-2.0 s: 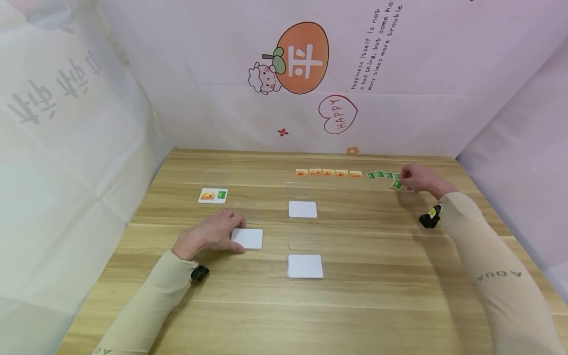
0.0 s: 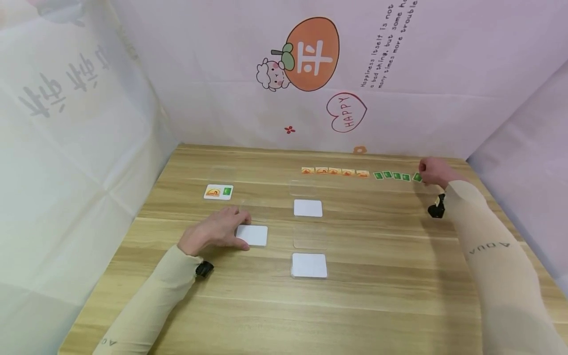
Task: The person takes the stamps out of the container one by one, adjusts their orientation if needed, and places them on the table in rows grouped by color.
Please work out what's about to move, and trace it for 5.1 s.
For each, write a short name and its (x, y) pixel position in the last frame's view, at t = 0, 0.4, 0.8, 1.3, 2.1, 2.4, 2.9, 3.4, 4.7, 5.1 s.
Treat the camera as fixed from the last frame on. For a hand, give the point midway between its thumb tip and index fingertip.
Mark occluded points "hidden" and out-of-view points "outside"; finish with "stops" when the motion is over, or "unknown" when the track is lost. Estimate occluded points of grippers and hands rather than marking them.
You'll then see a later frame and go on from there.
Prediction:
left hand: (254, 238) (254, 237) (254, 238) (254, 237) (254, 238) (253, 238) (252, 229) (248, 212) (224, 189) (219, 187)
right hand: (428, 175) (427, 174) (424, 175) (423, 176) (422, 174) (419, 173) (409, 174) (399, 176) (350, 175) (333, 177)

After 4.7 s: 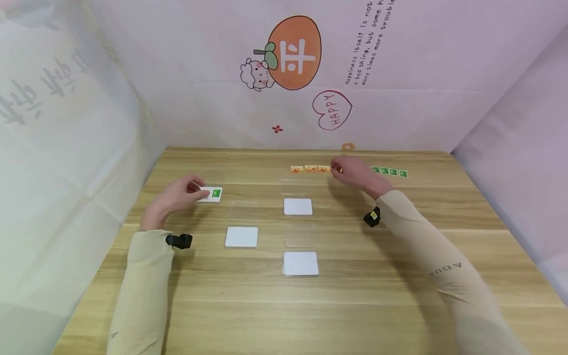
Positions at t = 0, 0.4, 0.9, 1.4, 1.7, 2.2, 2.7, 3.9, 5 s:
right hand: (337, 172) (320, 174) (301, 180) (284, 183) (274, 185) (258, 188) (243, 189) (222, 192) (214, 194)

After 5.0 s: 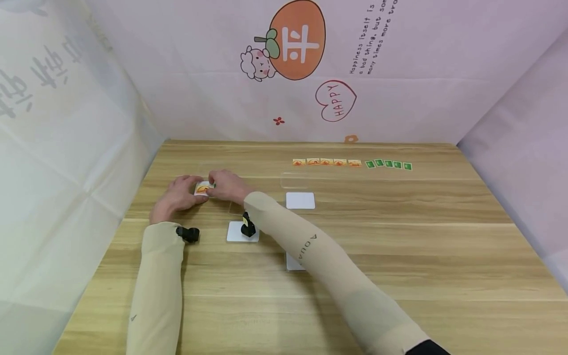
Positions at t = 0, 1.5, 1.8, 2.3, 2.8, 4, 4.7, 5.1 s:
orange stamp: (203, 188) (201, 189) (199, 189) (201, 185) hidden (237, 169) (250, 166) (256, 162)
right hand: (214, 189) (212, 189) (212, 189) (213, 186) (224, 179) (251, 168) (263, 162) (269, 160)

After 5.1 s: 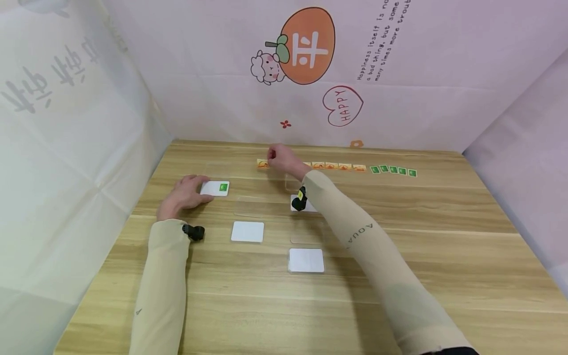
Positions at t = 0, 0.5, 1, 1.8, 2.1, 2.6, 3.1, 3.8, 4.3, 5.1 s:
orange stamp: (263, 164) (270, 162) (278, 164) (286, 164) stops
right hand: (276, 162) (283, 160) (290, 161) (297, 162) (299, 162) (300, 162) (300, 162) (300, 161) (296, 161) (282, 168)

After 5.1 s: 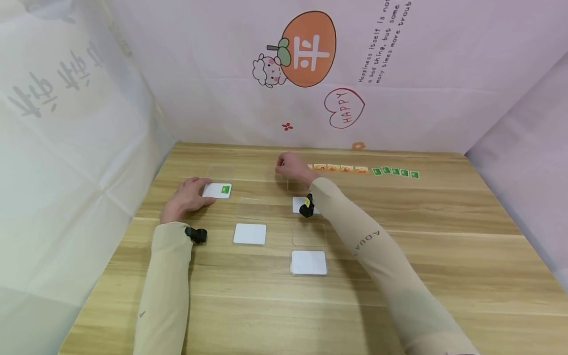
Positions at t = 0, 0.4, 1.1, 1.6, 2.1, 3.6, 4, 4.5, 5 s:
right hand: (284, 170) (278, 171) (263, 174) (251, 179) (238, 180) (231, 188) (231, 187) (231, 184) (239, 183)

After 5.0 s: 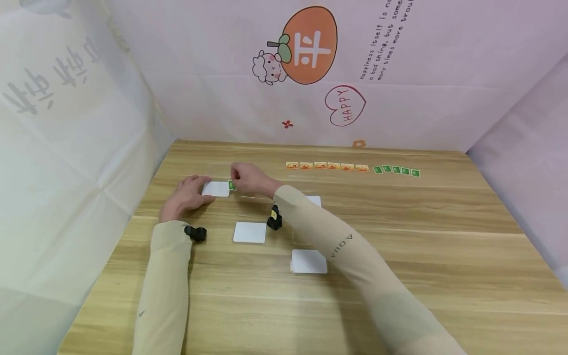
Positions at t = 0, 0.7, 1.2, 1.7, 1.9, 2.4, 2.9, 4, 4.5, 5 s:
green stamp: (233, 185) (244, 184) (256, 182) (267, 181) (272, 180) (282, 177) (290, 175) (315, 167) (326, 162) (339, 157)
right hand: (239, 182) (252, 181) (265, 178) (276, 177) (280, 176) (290, 174) (297, 172) (323, 164) (334, 157) (347, 152)

